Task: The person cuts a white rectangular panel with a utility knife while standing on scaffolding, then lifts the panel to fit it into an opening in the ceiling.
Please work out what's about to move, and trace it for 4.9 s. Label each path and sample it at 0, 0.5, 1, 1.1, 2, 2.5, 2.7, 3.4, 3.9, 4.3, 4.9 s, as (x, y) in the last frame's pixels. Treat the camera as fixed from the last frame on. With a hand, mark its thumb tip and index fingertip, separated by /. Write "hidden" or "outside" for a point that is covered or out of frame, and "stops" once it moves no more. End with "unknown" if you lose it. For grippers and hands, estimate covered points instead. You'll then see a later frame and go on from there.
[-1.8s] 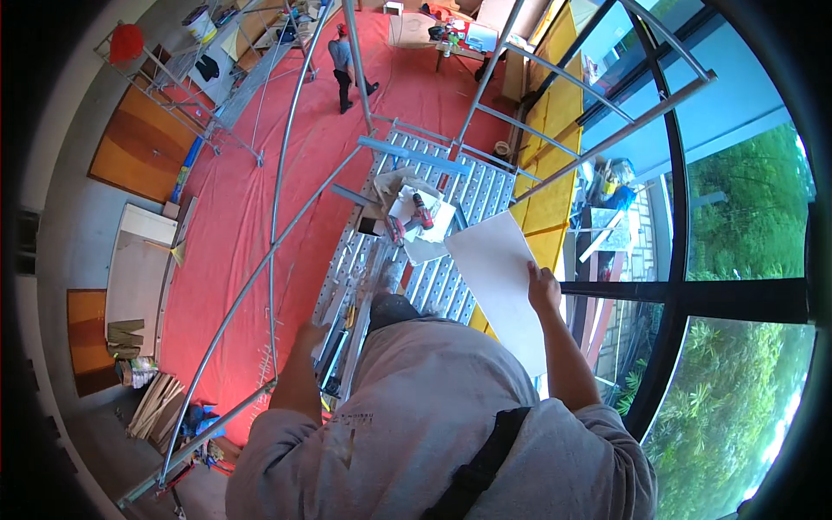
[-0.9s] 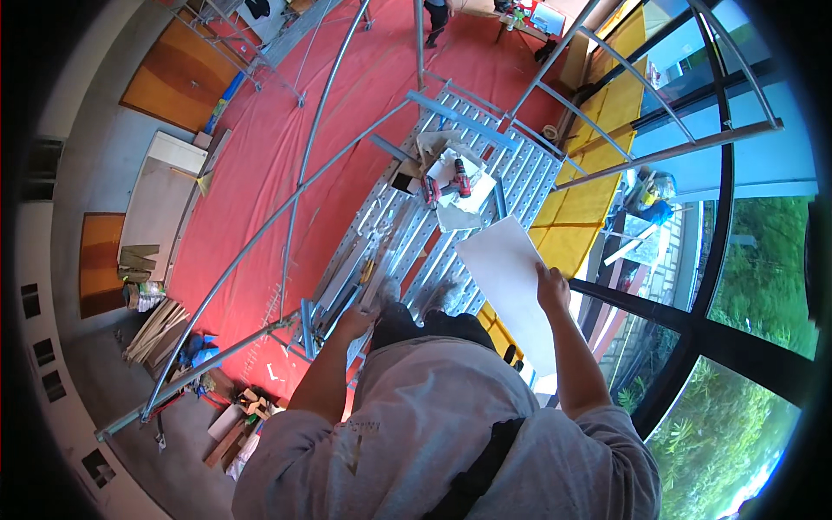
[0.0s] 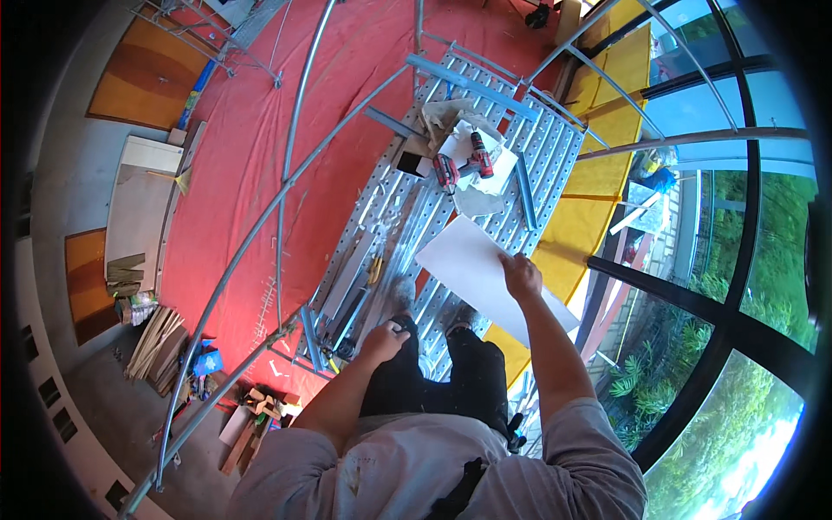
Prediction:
white rectangular panel: (489, 277) (471, 257) (461, 255) (466, 260) (455, 248) (455, 247) (460, 245) (463, 244) (452, 249) stops
long metal straightedge: (404, 253) (404, 253) (404, 253) (404, 253) (398, 247) (396, 248) (395, 251) (395, 257) (386, 260) (385, 258) (389, 250)
left hand: (408, 331)/(397, 325) (385, 282)/(372, 276) (388, 284)/(379, 273) (388, 284)/(378, 271) (390, 287)/(383, 277) (391, 285)/(388, 274) (396, 283)/(394, 272) (392, 280)/(388, 271) (394, 275)/(387, 276) (395, 281)/(388, 273) (380, 274)/(376, 267)
right hand: (501, 253)/(514, 261) (476, 238)/(487, 245) (464, 236)/(474, 238) (464, 238)/(474, 241) (445, 228)/(458, 225) (449, 250)/(469, 237) (486, 260)/(502, 265) (466, 266)/(485, 258) (420, 264)/(424, 244) (408, 257)/(409, 237) (406, 247)/(410, 225)

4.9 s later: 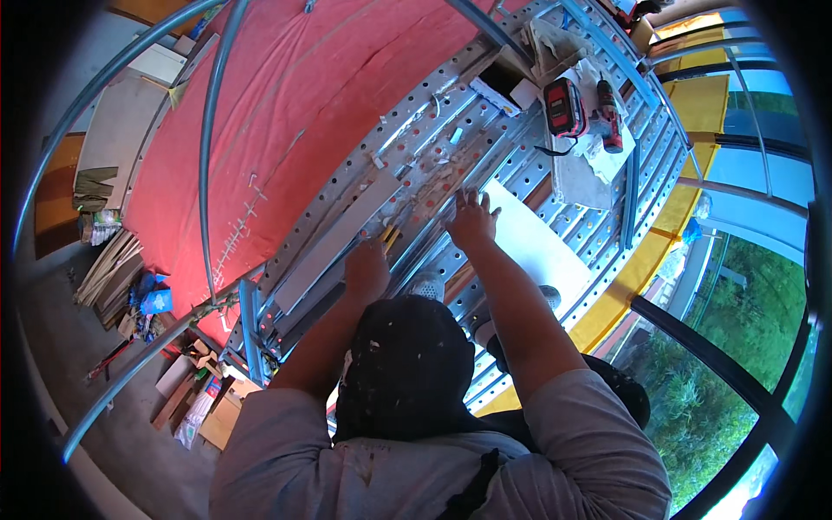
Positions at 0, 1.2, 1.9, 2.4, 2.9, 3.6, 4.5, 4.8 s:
yellow utility knife: (387, 239) (460, 182) (411, 234) (460, 179) (462, 181) (465, 185) (442, 196) (465, 178)
long metal straightedge: (446, 218) (472, 220) stops
left hand: (391, 256)/(386, 242) (459, 187)/(459, 170) (404, 247)/(408, 229) (461, 183)/(462, 167) (399, 249)/(402, 234) (463, 189)/(463, 175) (435, 205)/(435, 188) (463, 184)/(463, 168)

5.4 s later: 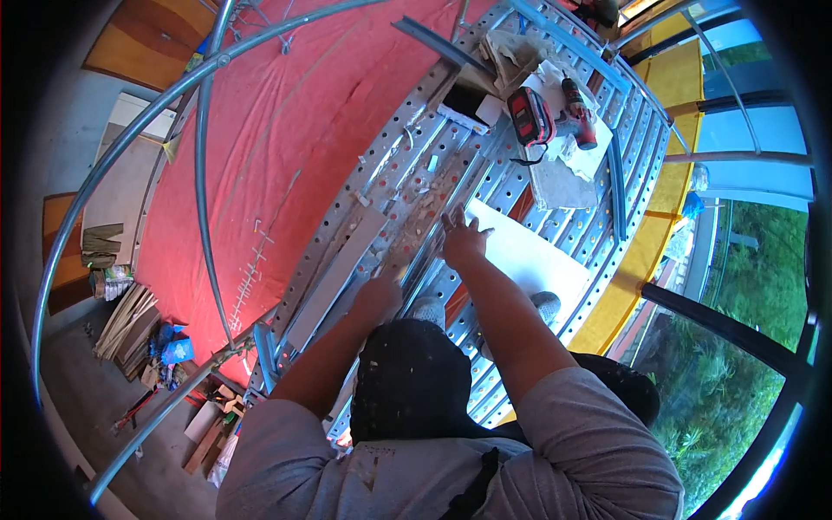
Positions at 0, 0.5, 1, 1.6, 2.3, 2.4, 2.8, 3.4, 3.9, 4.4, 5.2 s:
yellow utility knife: (398, 276) (448, 206) (420, 251) (439, 212) (451, 215) (448, 212) (446, 216) (447, 217) (444, 218) (436, 227) (437, 229)
left hand: (401, 281)/(404, 260) (447, 211)/(447, 192) (424, 261)/(423, 239) (439, 222)/(437, 202) (452, 222)/(450, 200) (450, 225)/(447, 200) (449, 232)/(448, 204) (452, 233)/(449, 204) (450, 235)/(443, 206) (441, 238)/(439, 211) (440, 240)/(439, 212)

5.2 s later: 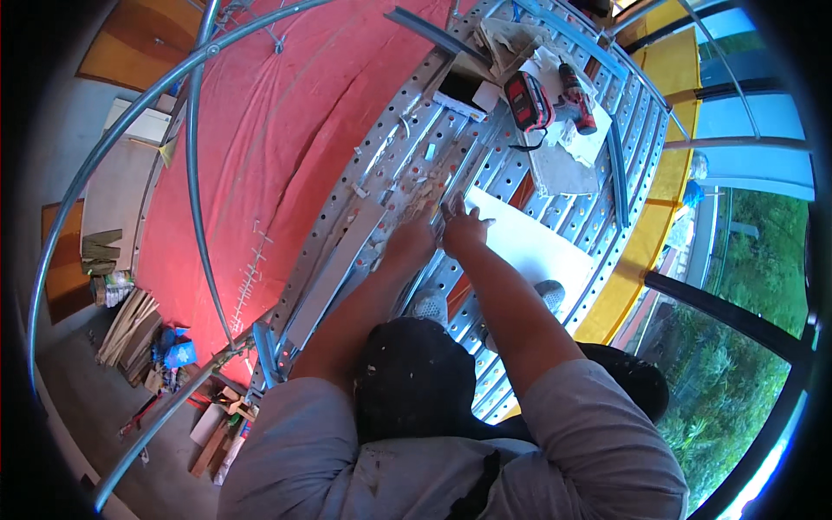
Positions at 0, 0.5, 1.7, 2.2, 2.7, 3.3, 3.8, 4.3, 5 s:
yellow utility knife: (426, 217) (431, 221) (425, 226) (415, 234) (418, 229) (418, 239) stops
left hand: (430, 229)/(428, 199) (432, 232)/(429, 204) (424, 236)/(425, 222) (417, 244)/(418, 220) (415, 243)/(419, 213) (413, 253)/(415, 227) (414, 246)/(416, 221) (409, 251)/(409, 223) (412, 255)/(413, 227)

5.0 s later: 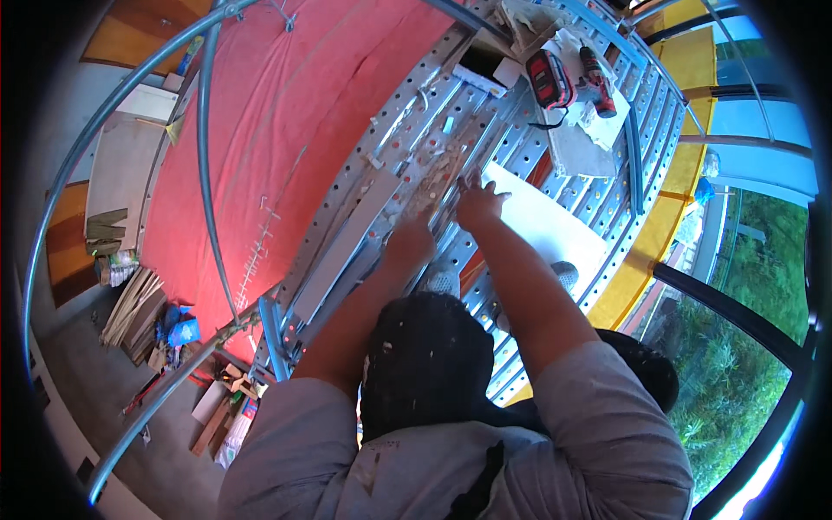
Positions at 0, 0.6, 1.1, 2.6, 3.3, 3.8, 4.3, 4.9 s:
white rectangular panel: (542, 229) (542, 229) (542, 229) (542, 229) (542, 229) (542, 229) (542, 229) (516, 220)
yellow utility knife: (426, 216) (420, 230) (416, 228) (420, 231) (414, 228) (438, 188) (404, 244) (381, 228)
left hand: (423, 232)/(425, 204) (420, 242)/(420, 216) (418, 238)/(416, 212) (420, 244)/(416, 214) (414, 240)/(410, 213) (440, 200)/(445, 170) (417, 259)/(400, 229) (385, 238)/(369, 221)

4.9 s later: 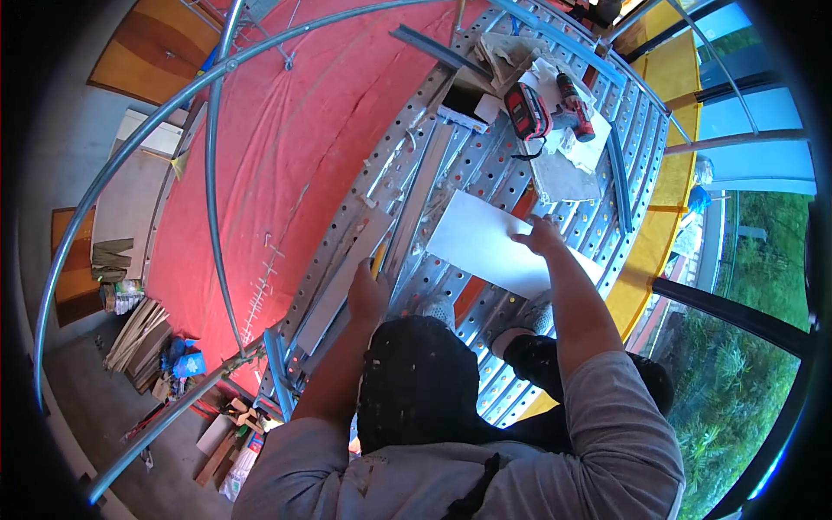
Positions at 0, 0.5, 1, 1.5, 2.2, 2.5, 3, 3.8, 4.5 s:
white rectangular panel: (504, 247) (554, 238) (634, 232) (594, 282) (602, 285) (628, 322) (625, 316) (620, 298) (623, 312)
yellow utility knife: (377, 261) (392, 263) (393, 145) (564, 172) (591, 196) (616, 203) (618, 216) (563, 155) (589, 216)
left hand: (381, 270)/(366, 255) (393, 272)/(381, 262) (395, 170)/(379, 161) (573, 207)/(543, 162) (588, 232)/(568, 169) (604, 233)/(584, 181) (606, 239)/(591, 195) (592, 184)/(547, 154) (589, 230)/(569, 200)
right hand: (510, 238)/(531, 214) (570, 241)/(580, 238) (656, 238)/(661, 221) (612, 255)/(620, 236) (611, 251)/(616, 228) (676, 235)/(655, 206) (673, 233)/(662, 220) (665, 231)/(668, 219) (657, 248)/(664, 233)

